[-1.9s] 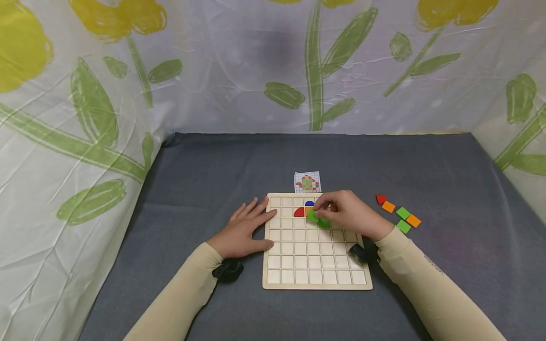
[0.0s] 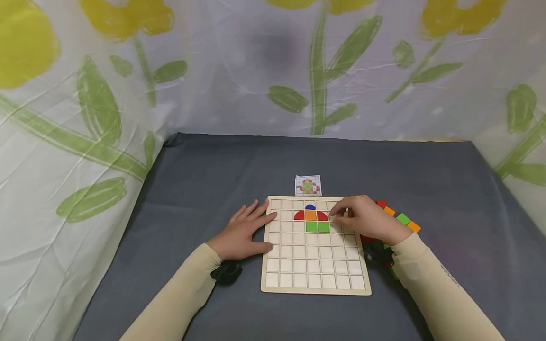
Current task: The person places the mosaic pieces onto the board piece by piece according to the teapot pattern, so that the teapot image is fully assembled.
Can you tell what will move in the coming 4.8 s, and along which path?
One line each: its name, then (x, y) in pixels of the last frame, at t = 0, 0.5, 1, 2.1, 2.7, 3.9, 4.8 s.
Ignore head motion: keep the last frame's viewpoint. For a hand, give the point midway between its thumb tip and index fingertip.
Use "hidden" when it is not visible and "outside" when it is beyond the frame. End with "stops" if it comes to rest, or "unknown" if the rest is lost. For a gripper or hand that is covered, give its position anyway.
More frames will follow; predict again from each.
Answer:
green square tile: hidden (373, 232) (372, 229) (348, 220) (307, 220) (299, 227) (300, 226)
right hand: (323, 220) (345, 222) (361, 229) (342, 219) (303, 219) (292, 224) (307, 217)

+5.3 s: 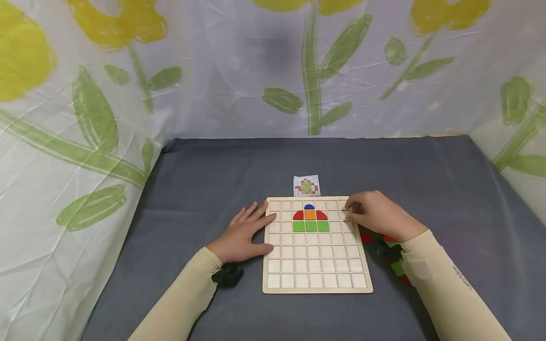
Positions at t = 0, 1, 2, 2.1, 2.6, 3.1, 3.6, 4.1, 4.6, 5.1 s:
orange square tile: (386, 209) (385, 209) (355, 211) (349, 213) (328, 227) (324, 238) stops
right hand: (338, 215) (376, 211) (350, 212) (346, 213) (326, 226) (320, 236) (320, 237) (331, 227) (354, 220) (382, 222)

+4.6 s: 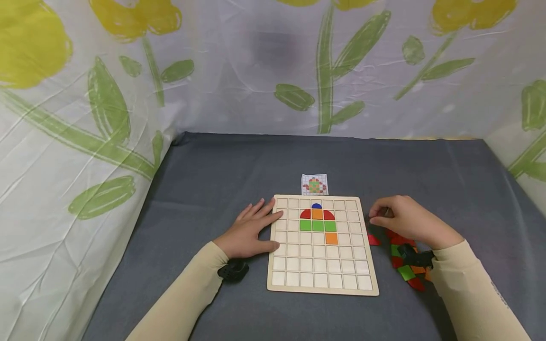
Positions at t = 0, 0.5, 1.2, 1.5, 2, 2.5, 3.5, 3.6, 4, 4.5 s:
green square tile: (412, 234) (412, 234) (412, 232) (411, 232) (406, 233) (386, 224) (325, 230) (322, 233) (318, 238) (318, 239)
right hand: (362, 221) (391, 224) (402, 233) (401, 235) (397, 234) (377, 223) (319, 230) (316, 232) (311, 236) (310, 236)

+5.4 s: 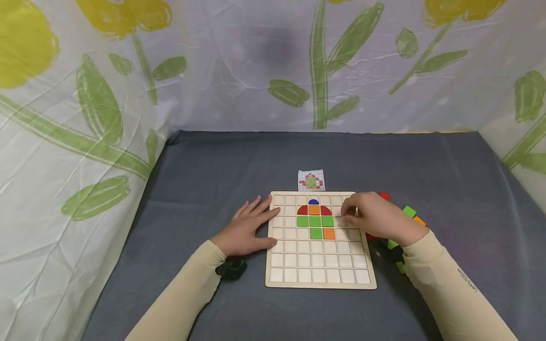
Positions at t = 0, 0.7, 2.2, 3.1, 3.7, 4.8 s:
orange square tile: (420, 221) hidden (384, 212) (308, 221) (302, 233) (303, 233)
right hand: (334, 220) (387, 220) (375, 214) (301, 223) (294, 232) (329, 218)

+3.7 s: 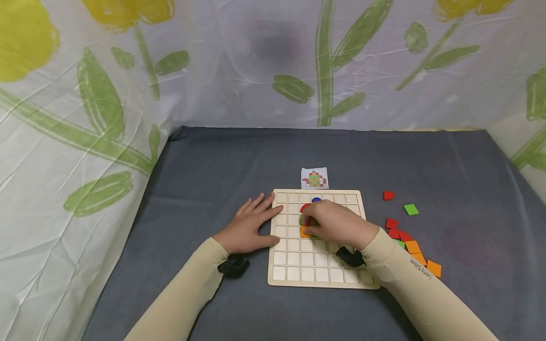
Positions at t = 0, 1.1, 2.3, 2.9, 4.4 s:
green square tile: (411, 209) (411, 209) (410, 209) (396, 214) (334, 245)
right hand: (298, 231) (333, 217) (397, 208) (388, 214) (329, 242)

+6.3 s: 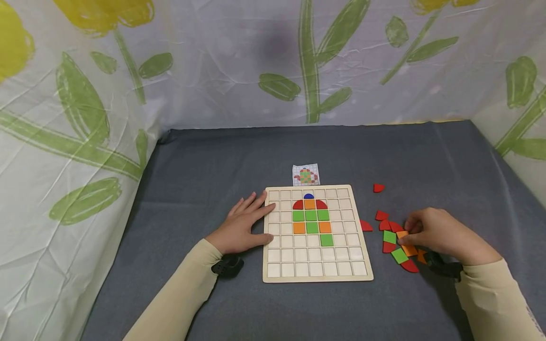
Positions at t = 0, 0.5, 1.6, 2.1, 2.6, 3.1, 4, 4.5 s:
orange square tile: (403, 237) (386, 228) (314, 236) stops
green square tile: (390, 237) (390, 237) (390, 237) (390, 237) (390, 237) (390, 237) (380, 238) (368, 235)
right hand: (393, 237) (378, 230) (305, 234) (304, 238) (327, 228) (365, 229) (371, 241) (362, 235)

